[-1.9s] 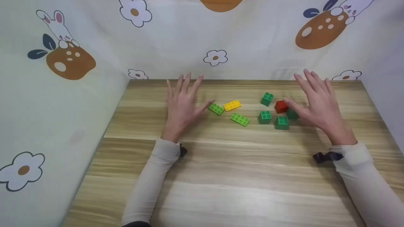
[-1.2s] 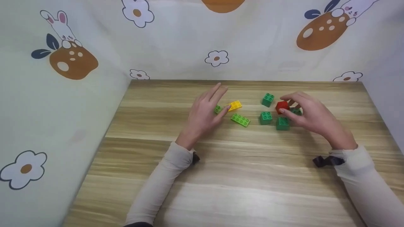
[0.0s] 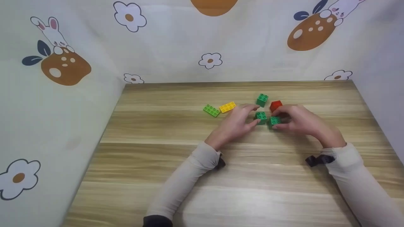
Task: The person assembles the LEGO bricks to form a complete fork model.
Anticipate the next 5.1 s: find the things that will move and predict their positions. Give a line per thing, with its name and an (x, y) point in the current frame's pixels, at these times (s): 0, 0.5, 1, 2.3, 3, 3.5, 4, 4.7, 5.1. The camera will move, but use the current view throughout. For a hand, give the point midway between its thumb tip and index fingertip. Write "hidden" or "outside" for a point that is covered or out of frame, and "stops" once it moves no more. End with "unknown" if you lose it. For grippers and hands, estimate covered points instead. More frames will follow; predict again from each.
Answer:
green square brick: (261, 118) (261, 118) (258, 120) (252, 130) stops
green square brick: (275, 122) (273, 122) (271, 121) (259, 121) (255, 123) stops
left hand: (257, 116) (259, 119) (255, 121) (248, 129) stops
right hand: (270, 125) (269, 125) (267, 125) (255, 124) (251, 126) stops

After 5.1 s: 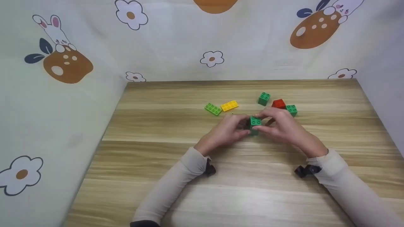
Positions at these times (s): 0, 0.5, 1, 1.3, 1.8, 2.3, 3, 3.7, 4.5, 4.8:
green square brick: (254, 131) (254, 131) (254, 132) (254, 132) (254, 130) (254, 130) (252, 129) (246, 104) (242, 101) (242, 100)
green square brick: (255, 122) (255, 122) (256, 122) (256, 122) (255, 122) (255, 122) (255, 120) (250, 97) (244, 93) (243, 93)
left hand: (250, 129) (250, 129) (249, 128) (249, 128) (234, 113) (211, 109) (207, 110) (206, 113) stops
right hand: (252, 127) (252, 126) (253, 127) (253, 129) (254, 131) (256, 132) (253, 129) (248, 103) (242, 98) (242, 97)

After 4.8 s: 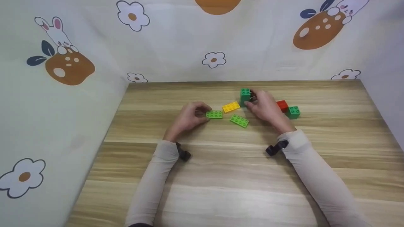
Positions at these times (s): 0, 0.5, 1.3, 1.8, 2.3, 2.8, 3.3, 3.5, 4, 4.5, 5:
lime green flat plate: (215, 115) (215, 115) (218, 118) (228, 127) (231, 131) stops
lime green flat plate: (239, 120) (239, 120) (241, 124) (248, 130) stops
left hand: (207, 117) (208, 118) (212, 121) (221, 130) (225, 134) stops
right hand: (244, 99) (246, 111) (242, 127) (250, 133) (252, 134) (251, 134) (252, 132) (258, 125) (281, 106) (289, 110) (288, 114)

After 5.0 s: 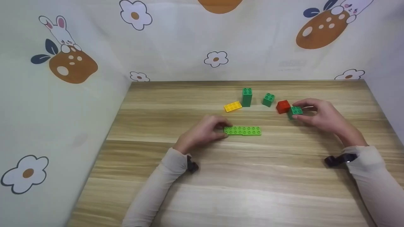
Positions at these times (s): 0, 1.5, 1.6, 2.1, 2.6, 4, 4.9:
green square brick: (295, 112) (298, 107) (296, 107) (285, 110) (276, 116) (259, 126) (257, 123)
right hand: (291, 114) (292, 107) (291, 107) (281, 112) (271, 118) (253, 129) (252, 127)

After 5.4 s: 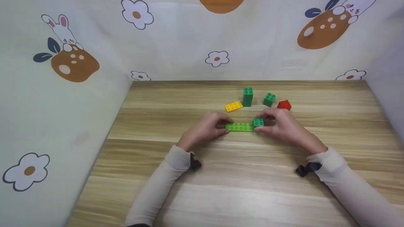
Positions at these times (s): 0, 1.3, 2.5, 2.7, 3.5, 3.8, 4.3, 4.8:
red square brick: (284, 105) (284, 105) (284, 107) (284, 107) (284, 106) (283, 105) (279, 104) (275, 104)
right hand: (252, 127) (268, 108) (279, 107) (280, 108) (280, 107) (279, 107) (274, 106) (270, 106)

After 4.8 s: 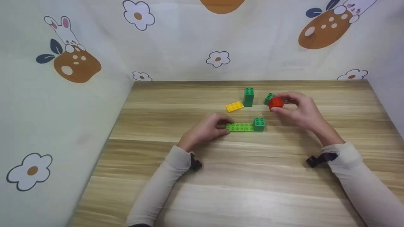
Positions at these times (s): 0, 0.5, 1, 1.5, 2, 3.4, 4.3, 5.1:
red square brick: (276, 104) (270, 104) (258, 106) (251, 113) (247, 119) (246, 124) stops
right hand: (271, 106) (266, 106) (254, 108) (245, 115) (241, 123) (242, 126) stops

